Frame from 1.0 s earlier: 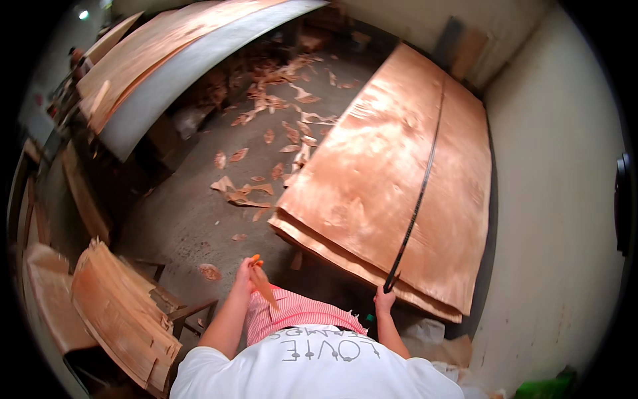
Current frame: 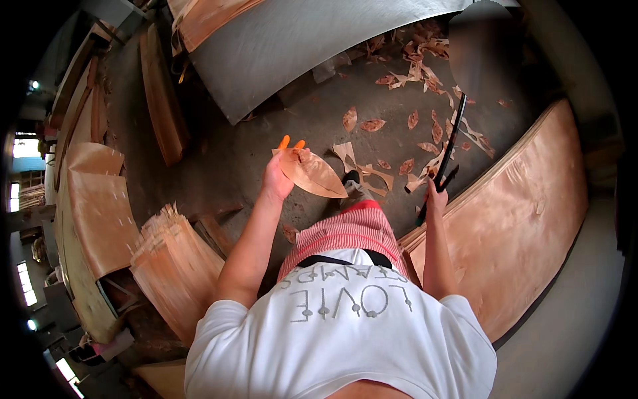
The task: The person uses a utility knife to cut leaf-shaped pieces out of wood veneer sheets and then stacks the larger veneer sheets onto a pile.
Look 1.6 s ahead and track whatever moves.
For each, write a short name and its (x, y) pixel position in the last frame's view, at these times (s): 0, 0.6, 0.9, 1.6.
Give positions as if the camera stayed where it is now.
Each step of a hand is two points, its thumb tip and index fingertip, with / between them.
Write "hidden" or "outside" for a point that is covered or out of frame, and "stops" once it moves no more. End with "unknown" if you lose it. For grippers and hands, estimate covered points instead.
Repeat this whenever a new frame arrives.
long black rod tool: (452, 140) (411, 81) outside outside
leaf-shaped veneer piece: (312, 173) (348, 121) hidden hidden
left hand: (283, 151)/(292, 139) (240, 86)/(238, 85) (199, 53)/(192, 53) (184, 35)/(170, 36)
right hand: (433, 180)/(431, 187) (396, 104)/(398, 109) (366, 68)/(369, 72) (350, 63)/(352, 63)

